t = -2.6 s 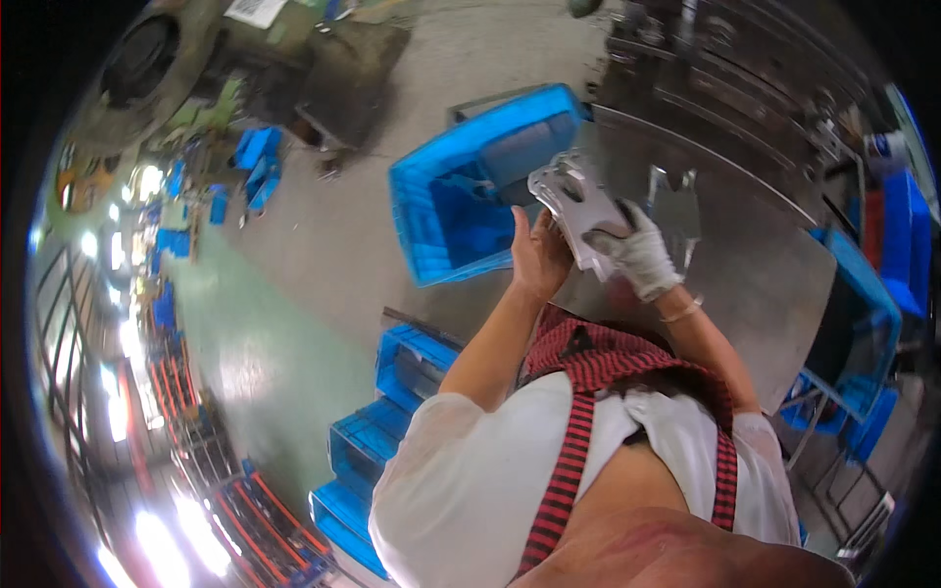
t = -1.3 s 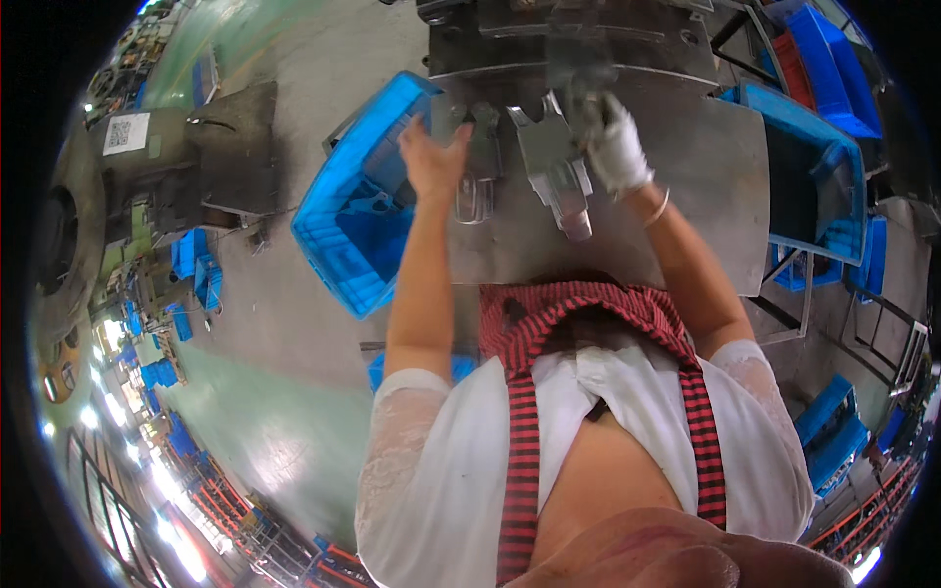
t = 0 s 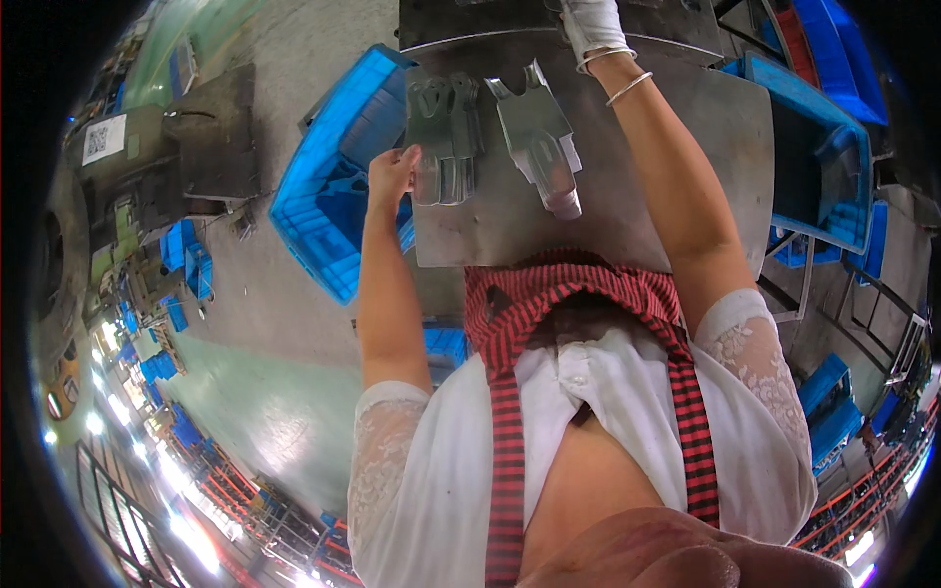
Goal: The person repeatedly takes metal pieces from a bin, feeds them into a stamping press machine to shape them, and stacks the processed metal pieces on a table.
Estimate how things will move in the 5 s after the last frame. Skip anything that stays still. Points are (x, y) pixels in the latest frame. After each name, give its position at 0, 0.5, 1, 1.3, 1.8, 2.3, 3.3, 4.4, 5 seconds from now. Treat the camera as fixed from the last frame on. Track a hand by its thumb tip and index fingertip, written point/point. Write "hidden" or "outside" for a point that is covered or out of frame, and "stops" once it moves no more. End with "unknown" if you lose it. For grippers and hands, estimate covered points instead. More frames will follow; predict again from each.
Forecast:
forked metal plate: hidden (547, 15) (536, 125) (536, 125) hidden hidden hidden hidden hidden
forked metal plate: (432, 135) (449, 57) (492, 80) (516, 94) (552, 118) (531, 127) hidden hidden hidden
forked metal plate: hidden hidden hidden hidden (512, 45) (521, 73) (538, 130) hidden hidden
left hand: (416, 145)/(414, 157) (420, 70)/(430, 75) outside (448, 133)/(418, 133) (487, 44)/(489, 54) (482, 9)/(452, 9) outside outside/(524, 1) (438, 161)/(420, 165)
right hand: outside (569, 51)/(572, 30) outside outside (578, 149)/(576, 136) outside (568, 2)/(561, 7) (587, 44)/(574, 48) outside

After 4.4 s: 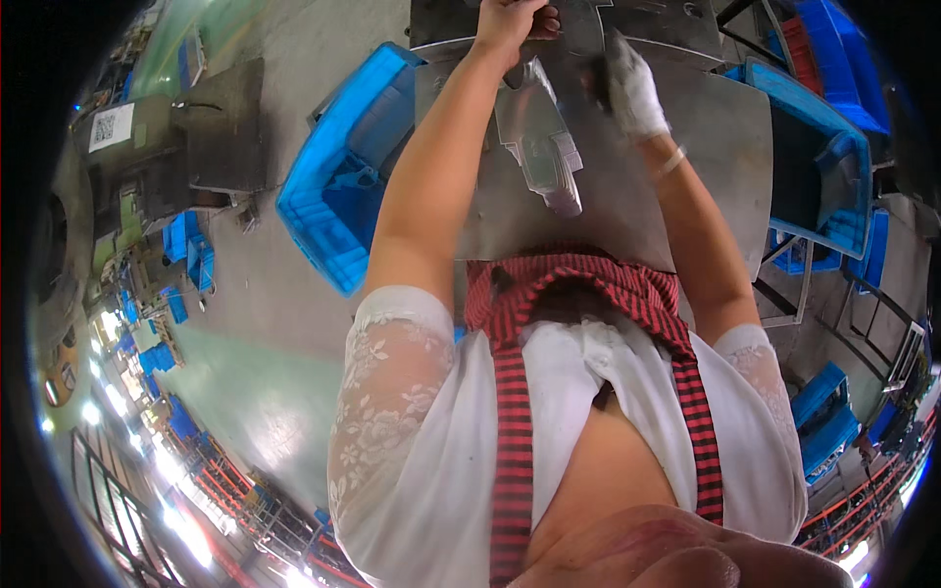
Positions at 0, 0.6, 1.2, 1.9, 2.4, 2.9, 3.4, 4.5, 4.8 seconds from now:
forked metal plate: (576, 26) (570, 14) (560, 56) (544, 119) (544, 119) hidden hidden hidden hidden
forked metal plate: hidden (457, 128) (427, 112) (509, 48) (574, 10) (539, 118) (539, 118) hidden hidden
forked metal plate: hidden hidden hidden hidden (454, 129) (555, 20) hidden outside outside
left hand: outside/(543, 2) (450, 152)/(431, 155) (415, 127)/(419, 134) outside (448, 145)/(430, 150) (533, 6)/(532, 13) (471, 106)/(435, 100) (470, 77)/(436, 72) (449, 135)/(435, 147)
right hand: (601, 46)/(589, 49) outside outside outside outside (603, 85)/(607, 68) outside (576, 27)/(580, 23) outside

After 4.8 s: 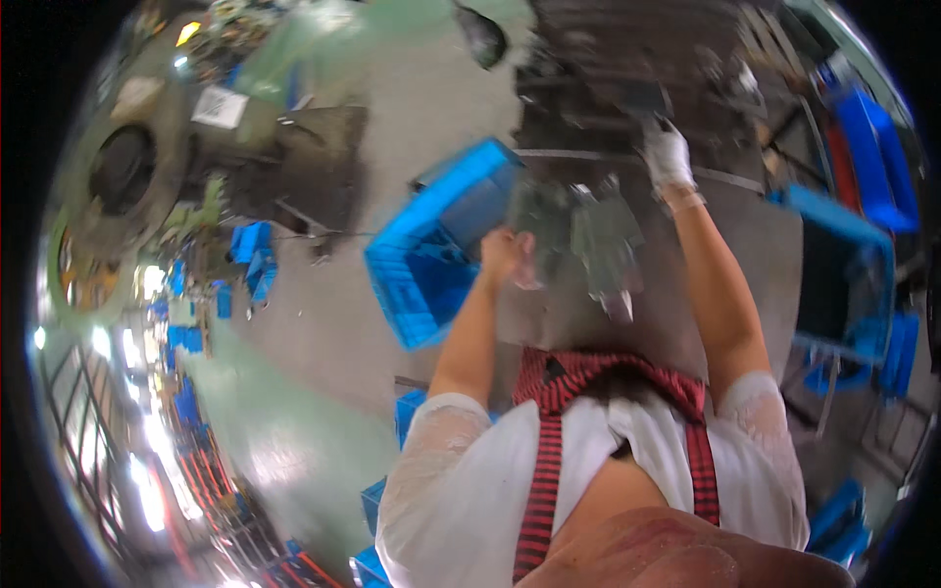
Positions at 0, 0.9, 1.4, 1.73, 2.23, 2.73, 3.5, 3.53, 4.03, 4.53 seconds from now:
forked metal plate: (641, 103) (656, 108) (638, 176) (620, 232) (620, 232) hidden hidden hidden hidden hidden
forked metal plate: (532, 228) (516, 217) (606, 173) (653, 128) (662, 127) (613, 232) (613, 232) (613, 232) hidden hidden
forked metal plate: hidden hidden hidden (558, 157) (537, 181) (637, 141) (656, 132) (658, 136) (610, 235) (610, 235)
forked metal plate: hidden hidden hidden hidden hidden hidden (542, 224) (541, 224) (653, 143) (647, 148)
left hand: (530, 233)/(516, 242) (502, 228)/(500, 229) (600, 173)/(585, 160) (548, 161)/(549, 164) (517, 190)/(532, 192) (623, 136)/(622, 145) (529, 230)/(511, 233) (527, 228)/(509, 230) (632, 127)/(632, 135) (538, 247)/(518, 239)
right hand: (649, 115)/(642, 111) (651, 113)/(649, 121) (653, 236)/(656, 229) (657, 130)/(656, 124) (658, 130)/(666, 115) (655, 248)/(656, 239) (658, 119)/(659, 115) (664, 123)/(667, 118) (658, 161)/(656, 156) (653, 112)/(648, 113)

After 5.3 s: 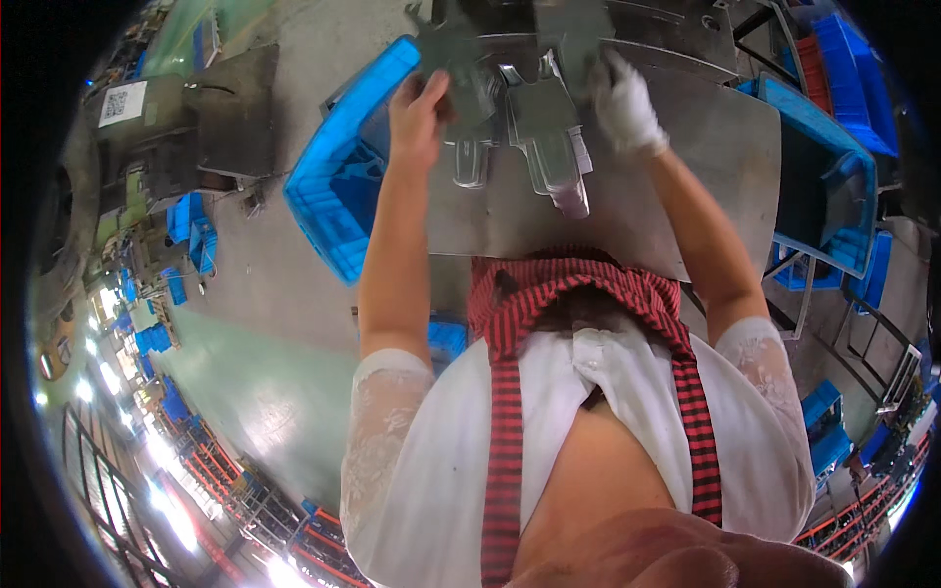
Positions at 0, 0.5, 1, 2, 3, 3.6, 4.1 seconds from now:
forked metal plate: (573, 29) (546, 114) (546, 114) hidden hidden hidden hidden
forked metal plate: (456, 62) hidden hidden (551, 124) hidden hidden hidden
forked metal plate: hidden hidden (463, 121) (583, 9) (567, 67) (540, 113) (540, 113)
forked metal plate: hidden hidden hidden hidden (483, 42) (583, 14) hidden
left hand: (451, 72)/(452, 74) outside (452, 131)/(427, 131) outside (451, 44)/(457, 47) (476, 106)/(442, 97) (461, 86)/(466, 83)
right hand: (591, 65)/(595, 56) outside outside (600, 11)/(592, 5) (590, 104)/(591, 93) outside (597, 4)/outside

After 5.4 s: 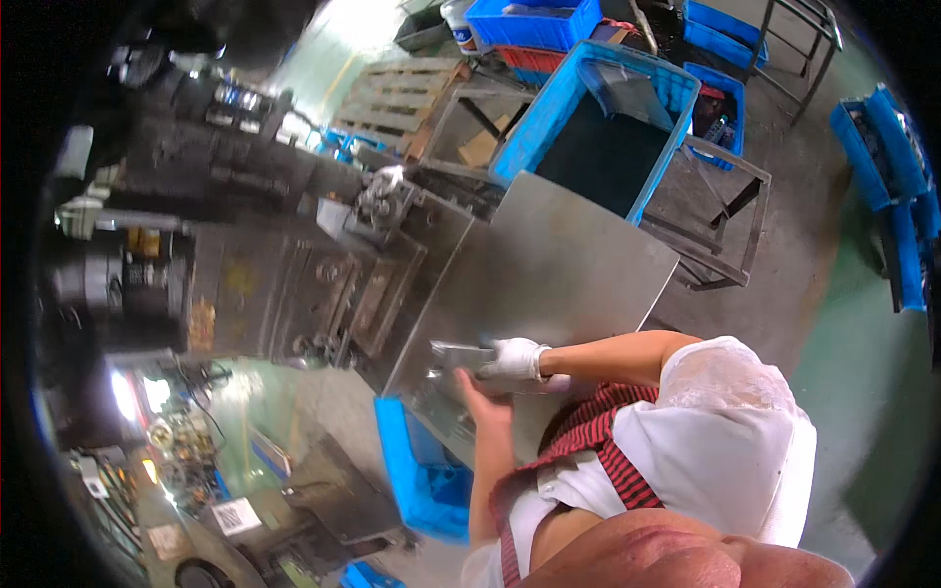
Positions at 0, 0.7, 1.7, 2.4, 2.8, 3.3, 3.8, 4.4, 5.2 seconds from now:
stack of stamped metal plates: (470, 360) (598, 101) hidden hidden hidden hidden hidden hidden hidden
bundle of shiny metal blanks: hidden hidden hidden (442, 479) (449, 474) (488, 473) (452, 496) (433, 458) (470, 423)
left hand: (452, 371)/(476, 354) (601, 158)/(573, 163) (449, 465)/(438, 472) (457, 456)/(451, 471) (465, 486)/(443, 468) (489, 492)/(478, 475) (460, 501)/(449, 493) (422, 493)/(412, 455) (475, 437)/(484, 411)
right hand: (478, 376)/(486, 354) (594, 131)/(588, 103) (549, 155)/(548, 146) (509, 373)/(505, 369) (511, 371)/(504, 370) (510, 368)/(501, 367) (505, 376)/(497, 374) (469, 443)/(464, 448) (504, 431)/(498, 400)

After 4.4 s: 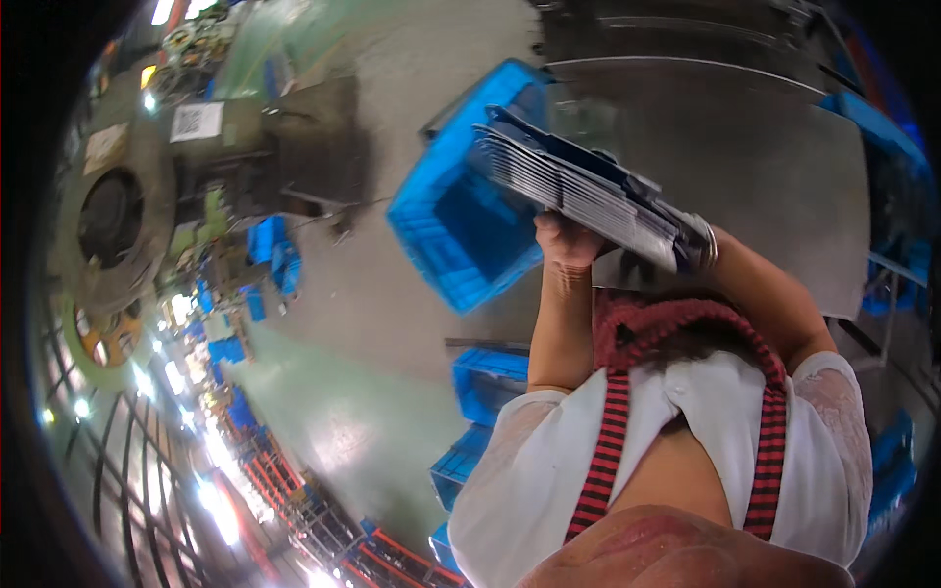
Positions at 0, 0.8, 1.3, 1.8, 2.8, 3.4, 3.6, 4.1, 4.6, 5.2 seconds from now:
bundle of shiny metal blanks: (585, 188) (645, 195) (666, 244) (646, 229) (588, 156) (572, 150) stops
forked metal plate: hidden hidden hidden hidden (599, 135) (594, 159) (615, 174) (686, 6) outside (683, 11)
forked metal plate: hidden hidden hidden hidden hidden hidden hidden (443, 187) (590, 141) (645, 69)
left hand: (542, 220)/(567, 159) (639, 213)/(655, 197) (684, 268)/(669, 236) (660, 237)/(651, 220) (554, 133)/(562, 130) (493, 218)/(485, 226) (493, 211)/(492, 219) (448, 195)/(454, 192) (565, 161)/(581, 159) (627, 90)/(633, 100)
right hand: (639, 215)/(604, 207) (674, 244)/(694, 209) (707, 199)/(705, 146) (681, 229)/(679, 201) (612, 158)/(620, 151) (631, 176)/(632, 174) (642, 180)/(642, 177) (702, 33)/(698, 31) (681, 7)/(674, 16) (686, 30)/(690, 35)

